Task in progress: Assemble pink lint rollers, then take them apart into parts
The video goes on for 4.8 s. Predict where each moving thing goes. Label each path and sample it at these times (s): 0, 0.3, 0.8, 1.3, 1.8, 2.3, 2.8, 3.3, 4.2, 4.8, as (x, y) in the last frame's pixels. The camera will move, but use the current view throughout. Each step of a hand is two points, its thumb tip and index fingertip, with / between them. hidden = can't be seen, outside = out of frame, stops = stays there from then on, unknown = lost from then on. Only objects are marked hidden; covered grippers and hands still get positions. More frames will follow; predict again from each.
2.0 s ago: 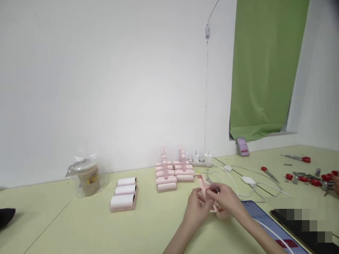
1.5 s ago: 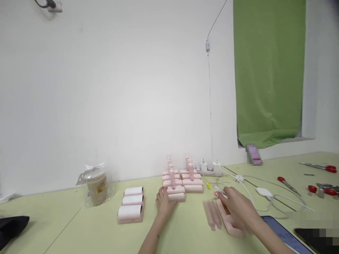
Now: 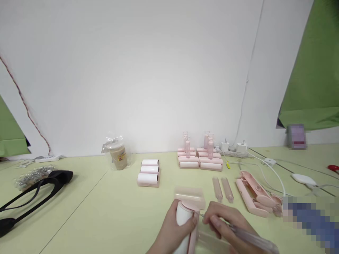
screwdriver with clear handle: (245, 235) (224, 240) (218, 244) (204, 238) (219, 242) (228, 218) stops
pink roller frame: (193, 233) (196, 240) (197, 241) (186, 241) (182, 241) (186, 230) stops
white lint roll: (183, 226) (186, 224) (186, 220) (176, 211) (177, 214) (187, 188) (187, 191) stops
translucent pink roller handle: (212, 243) hidden hidden hidden outside (188, 253) (187, 250) stops
left hand: (196, 217)/(191, 206) (202, 224)/(196, 211) (198, 221)/(193, 212) (184, 214)/(179, 205) (181, 217)/(180, 201) (187, 191)/(186, 179) (187, 194)/(187, 182) (188, 195)/(187, 183) (187, 196)/(187, 184) (191, 198)/(189, 186)
right hand: (211, 214)/(209, 228) (202, 224)/(199, 231) (204, 221)/(188, 207) (196, 223)/(185, 206) (197, 223)/(188, 222) (203, 196)/(195, 196) (203, 198)/(193, 194) (202, 199)/(194, 198) (204, 202)/(198, 205) (205, 201)/(198, 204)

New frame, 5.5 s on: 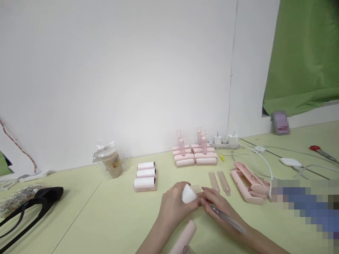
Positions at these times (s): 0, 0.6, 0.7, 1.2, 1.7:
screwdriver with clear handle: (225, 217) (200, 187) (199, 187) (196, 187) (203, 152)
white lint roll: (189, 194) (180, 189) (180, 189) (172, 186) (193, 168)
left hand: (195, 199)/(191, 189) (187, 193)/(183, 184) (186, 194)/(183, 185) (182, 193)/(176, 180) (198, 171)/(195, 161)
right hand: (201, 199)/(194, 201) (189, 188)/(184, 184) (191, 191)/(184, 185) (193, 188)/(190, 181) (193, 150)/(194, 158)

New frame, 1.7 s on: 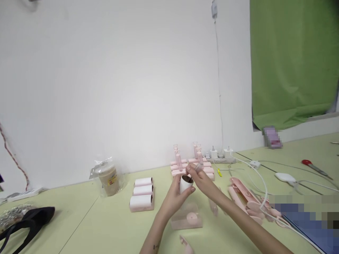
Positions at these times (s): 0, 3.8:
white lint roll: (185, 185) (137, 215)
left hand: (193, 188)/(190, 178) outside

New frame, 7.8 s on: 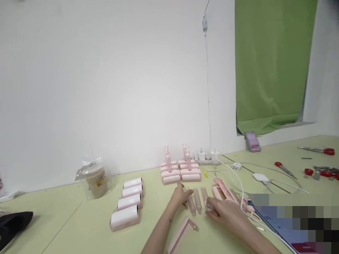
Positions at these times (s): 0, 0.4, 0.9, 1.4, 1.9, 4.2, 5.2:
screwdriver with clear handle: (210, 207) (208, 210) (204, 208) (199, 201) (195, 194) hidden (193, 245)
pink roller frame: (180, 235) (184, 228) (186, 199) stops
translucent pink roller handle: (191, 202) (194, 191) stops
pink roller frame: (190, 171) (190, 171) (190, 171) (190, 173) (183, 211) outside outside
white lint roll: (191, 177) (191, 177) (191, 177) (191, 179) (186, 222) outside (161, 224)
translucent roller cover: (191, 180) (191, 180) (191, 180) (191, 181) (186, 230) (159, 218) (159, 218)
translucent pink roller handle: (189, 161) (189, 161) (189, 161) (188, 161) (185, 191) hidden outside
left hand: (191, 190)/(185, 187) (182, 234)/(179, 228) (186, 193)/(184, 189) (186, 211)/(176, 197) (176, 241)/(159, 207) (178, 248)/(174, 237) (164, 225)/(161, 218)
right hand: (215, 211)/(215, 216) (205, 207)/(202, 210) (199, 205)/(198, 208) (185, 161)/(188, 159) (183, 191)/(186, 188) unknown

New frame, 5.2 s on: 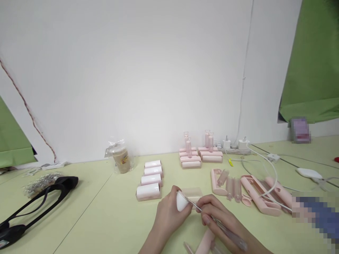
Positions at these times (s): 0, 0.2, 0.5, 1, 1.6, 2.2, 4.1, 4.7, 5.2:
screwdriver with clear handle: (221, 227) (223, 229) (222, 231) (221, 169) (218, 162) (215, 157) hidden hidden hidden
pink roller frame: (206, 242) (206, 242) (206, 242) (206, 242) (206, 242) (206, 242) (206, 242) (192, 218) (184, 205)
white lint roll: (182, 202) (182, 202) (182, 203) (183, 177) (186, 169) (196, 192) (149, 186) (146, 187) (146, 187)
translucent roller cover: (192, 194) (192, 194) (192, 194) (192, 194) (192, 194) (192, 194) (151, 193) (147, 194) (147, 194)
translucent pink roller handle: (216, 250) (216, 250) (216, 250) (216, 250) (216, 250) (216, 250) (216, 250) (222, 231) (226, 215)
left hand: (187, 203)/(183, 197) (188, 206)/(184, 199) (188, 207)/(184, 199) (189, 183)/(183, 173) (192, 169)/(189, 161) (198, 198)/(197, 185) (157, 188)/(155, 174) unknown
right hand: (207, 217)/(207, 228) (207, 219)/(206, 230) (205, 219)/(204, 230) (207, 164)/(207, 171) (188, 173)/(188, 160) (210, 149)/(207, 147) unknown

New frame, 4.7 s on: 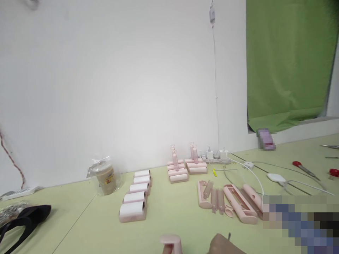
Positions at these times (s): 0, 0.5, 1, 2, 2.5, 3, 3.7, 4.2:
screwdriver with clear handle: hidden hidden outside hidden hidden (211, 180) (198, 176) (192, 174)
pink roller frame: (203, 194) (203, 194) (203, 194) (203, 194) (203, 194) (203, 194) (204, 201) (212, 202)
pink roller frame: (176, 231) (170, 224) (176, 227) (183, 230) (183, 230) (183, 230) (183, 224) (202, 199)
translucent pink roller handle: (200, 237) (203, 226) (187, 246) hidden hidden (155, 236) hidden hidden

